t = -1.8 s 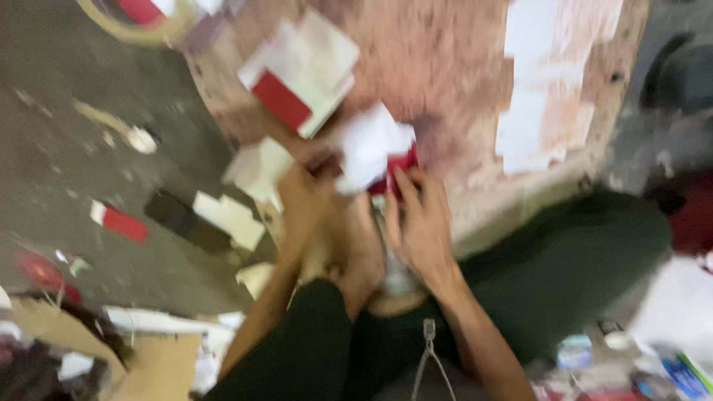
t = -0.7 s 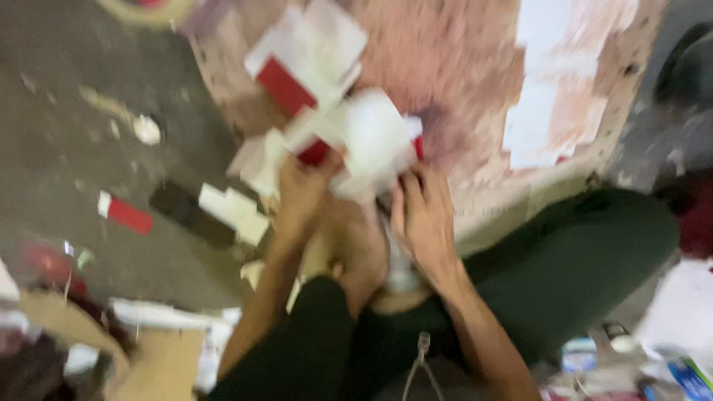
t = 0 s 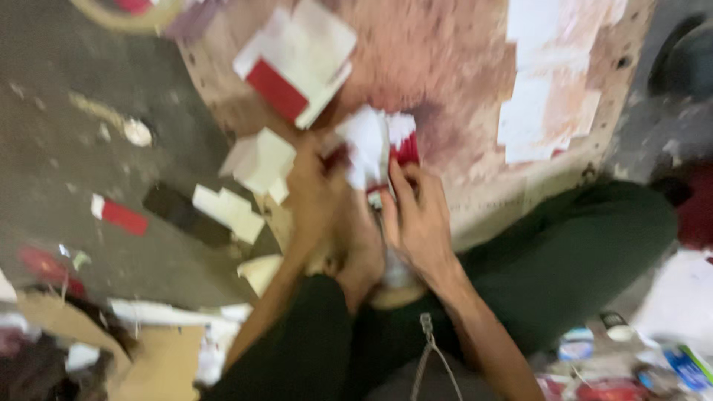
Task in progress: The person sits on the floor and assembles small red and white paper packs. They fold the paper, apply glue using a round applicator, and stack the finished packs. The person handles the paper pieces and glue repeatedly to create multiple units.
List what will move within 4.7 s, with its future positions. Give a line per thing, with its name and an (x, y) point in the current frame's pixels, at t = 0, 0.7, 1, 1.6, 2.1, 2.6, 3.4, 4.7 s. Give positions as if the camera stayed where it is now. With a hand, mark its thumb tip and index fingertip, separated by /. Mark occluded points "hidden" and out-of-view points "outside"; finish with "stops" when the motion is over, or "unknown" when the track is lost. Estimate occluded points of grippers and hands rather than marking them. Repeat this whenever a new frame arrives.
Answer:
bunch of unfolded red and white paper blanks: (356, 148) (360, 173) (326, 169) (341, 143) (356, 151) (358, 176) (371, 144) hidden
bunch of unfolded red and white paper blanks: (295, 62) (295, 62) (295, 62) (295, 62) (295, 62) (295, 62) (295, 62) (240, 73)
left hand: (344, 158)/(327, 139) (347, 166)/(334, 157) (318, 158)/(304, 156) (346, 156)/(344, 144) (337, 164)/(332, 152) (353, 168)/(336, 144) (378, 165)/(377, 133) (285, 103)/(276, 84)
right hand: (385, 191)/(396, 163) (386, 193)/(393, 170) (383, 185)/(392, 161) (387, 191)/(396, 164) (386, 189)/(391, 168) (390, 186)/(392, 174) (409, 179)/(396, 149) (343, 112)/(356, 77)

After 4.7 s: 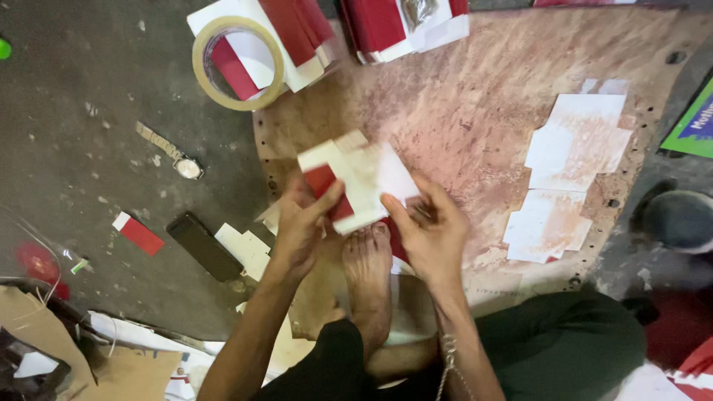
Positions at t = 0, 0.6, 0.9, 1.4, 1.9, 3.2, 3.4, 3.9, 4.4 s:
bunch of unfolded red and white paper blanks: (356, 182) (369, 331) (361, 308) (369, 243) (371, 226) (387, 253) (388, 239) (387, 265) (389, 271)
left hand: (342, 180)/(333, 161) (368, 285)/(371, 261) (363, 267)/(368, 240) (347, 239)/(356, 215) (379, 254)/(376, 236) (376, 257)/(369, 232) (374, 260)/(366, 241) (375, 255)/(366, 237) (370, 245)/(362, 227)
right hand: (389, 196)/(404, 171) (407, 252)/(407, 238) (396, 258)/(416, 236) (396, 294)/(412, 269) (408, 259)/(416, 243) (418, 257)/(421, 239) (418, 267)/(421, 248) (417, 271)/(416, 263) (412, 267)/(427, 242)

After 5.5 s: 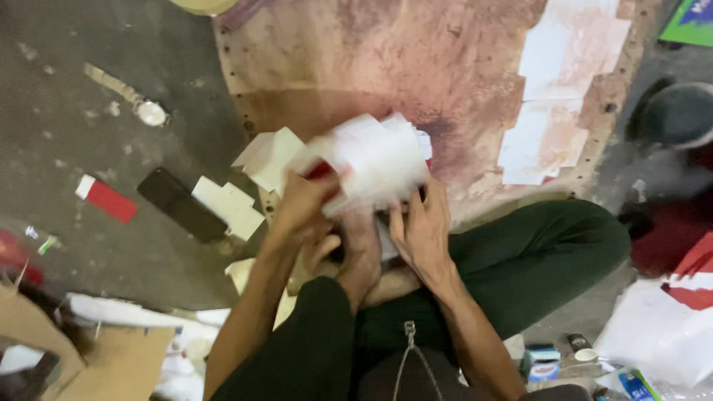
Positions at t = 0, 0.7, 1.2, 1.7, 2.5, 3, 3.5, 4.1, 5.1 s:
bunch of unfolded red and white paper blanks: (365, 164) (354, 159) (369, 179) (368, 181) (369, 184) (340, 166) (364, 199) (383, 200) (344, 134)
left hand: (349, 197)/(340, 178) (355, 199)/(341, 184) (368, 213)/(349, 194) (367, 208)/(345, 184) (359, 166)/(334, 146) (326, 156)/(320, 131) (343, 191)/(334, 179) (368, 201)/(364, 177) (366, 204)/(343, 187)
right hand: (392, 212)/(402, 195) (389, 211)/(399, 191) (392, 222)/(403, 213) (394, 217)/(403, 198) (384, 195)/(403, 159) (391, 222)/(400, 198) (388, 222)/(397, 196) (415, 212)/(419, 199) (393, 213)/(398, 190)

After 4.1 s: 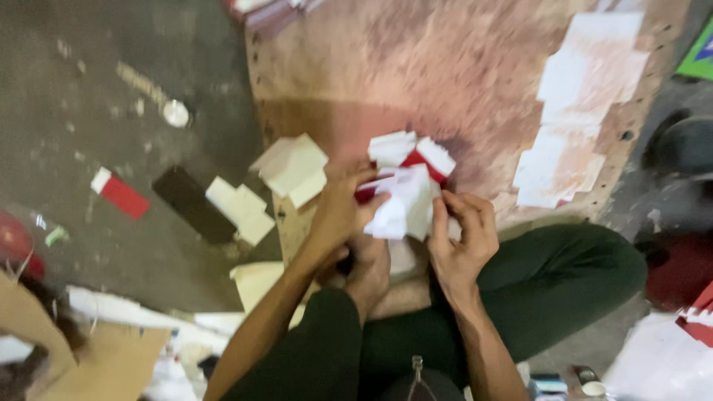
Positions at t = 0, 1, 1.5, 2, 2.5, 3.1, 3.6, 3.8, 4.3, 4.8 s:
bunch of unfolded red and white paper blanks: (396, 203) (358, 135) (372, 173) (380, 199) (388, 207) hidden hidden hidden hidden hidden
stack of folded red paper packs: (412, 159) (412, 159) (412, 159) (412, 159) (412, 159) (412, 159) (411, 180) (412, 193) (405, 242) (408, 225)
left hand: (380, 204)/(377, 180) (377, 207)/(355, 189) (370, 185)/(352, 166) (373, 188)/(359, 171) (390, 197)/(383, 180) (404, 196)/(403, 154) (405, 193)/(388, 115) (396, 213)/(399, 135) (371, 144)/(366, 109) (400, 195)/(401, 179)
right hand: (428, 216)/(434, 203) (406, 216)/(414, 192) (402, 216)/(413, 190) (410, 204)/(413, 190) (421, 197)/(420, 188) (427, 158)/(432, 135) (433, 141)/(479, 102) (405, 209)/(422, 192) (404, 212)/(435, 162) (426, 195)/(435, 174)

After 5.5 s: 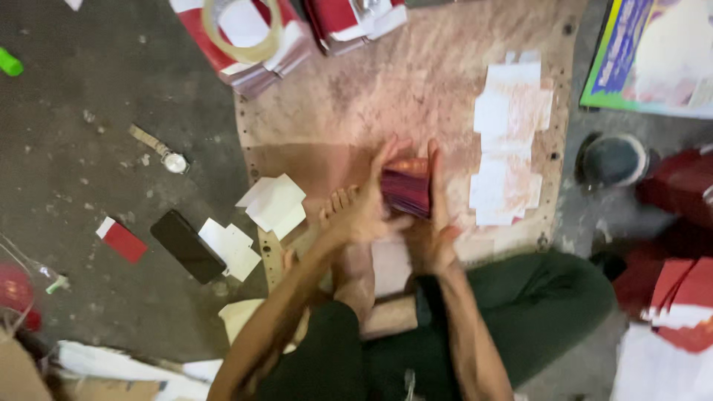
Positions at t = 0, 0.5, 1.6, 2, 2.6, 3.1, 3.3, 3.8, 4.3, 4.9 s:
stack of folded red paper packs: (407, 187) (407, 166) (382, 148) (364, 157) (377, 147) (377, 160) (376, 162) (381, 172) (363, 169) (371, 152)
left hand: (406, 206)/(397, 129) (409, 209)/(401, 138) (362, 185)/(364, 150) (391, 185)/(339, 112) (364, 160)/(371, 146) (374, 168)/(366, 143) (364, 155)/(369, 145) (363, 159)/(367, 153) (366, 182)/(364, 162) (353, 173)/(362, 146)
right hand: (466, 189)/(456, 145) (441, 184)/(441, 144) (398, 177)/(432, 132) (405, 171)/(440, 115) (384, 199)/(392, 154) (388, 198)/(426, 162) (393, 180)/(415, 138) (374, 192)/(399, 153) (382, 184)/(394, 144) (384, 186)/(445, 138)

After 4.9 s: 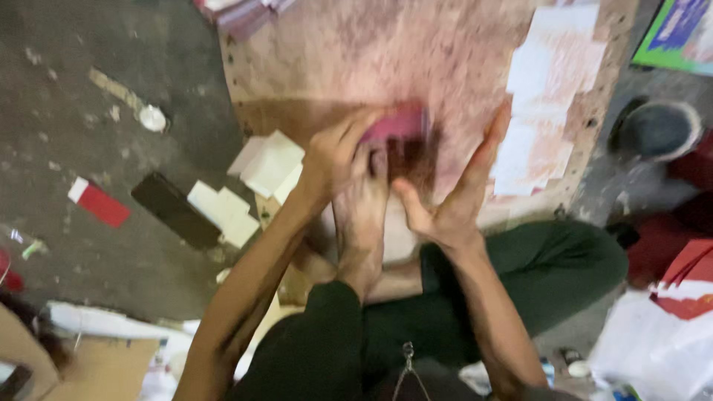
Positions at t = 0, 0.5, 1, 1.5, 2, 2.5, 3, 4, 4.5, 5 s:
stack of folded red paper packs: (392, 126) (384, 147) (395, 137) (391, 145) (401, 76) (422, 50) (465, 81) (494, 76) (494, 63) (486, 65)
left hand: (365, 142)/(380, 112) (383, 143)/(388, 118) (386, 140)/(392, 119) (390, 143)/(397, 129) (362, 104)/(379, 62) (366, 87)/(389, 48) (454, 80)/(458, 64) (449, 99)/(486, 68) (438, 95)/(475, 63) (436, 94)/(473, 59)
right hand: (403, 166)/(489, 120) (407, 141)/(419, 114) (406, 139)/(414, 114) (409, 148)/(406, 114) (393, 110)/(419, 49) (480, 39)/outside (423, 109)/(502, 63) (500, 86)/(600, 45) (608, 138)/(658, 137) unknown

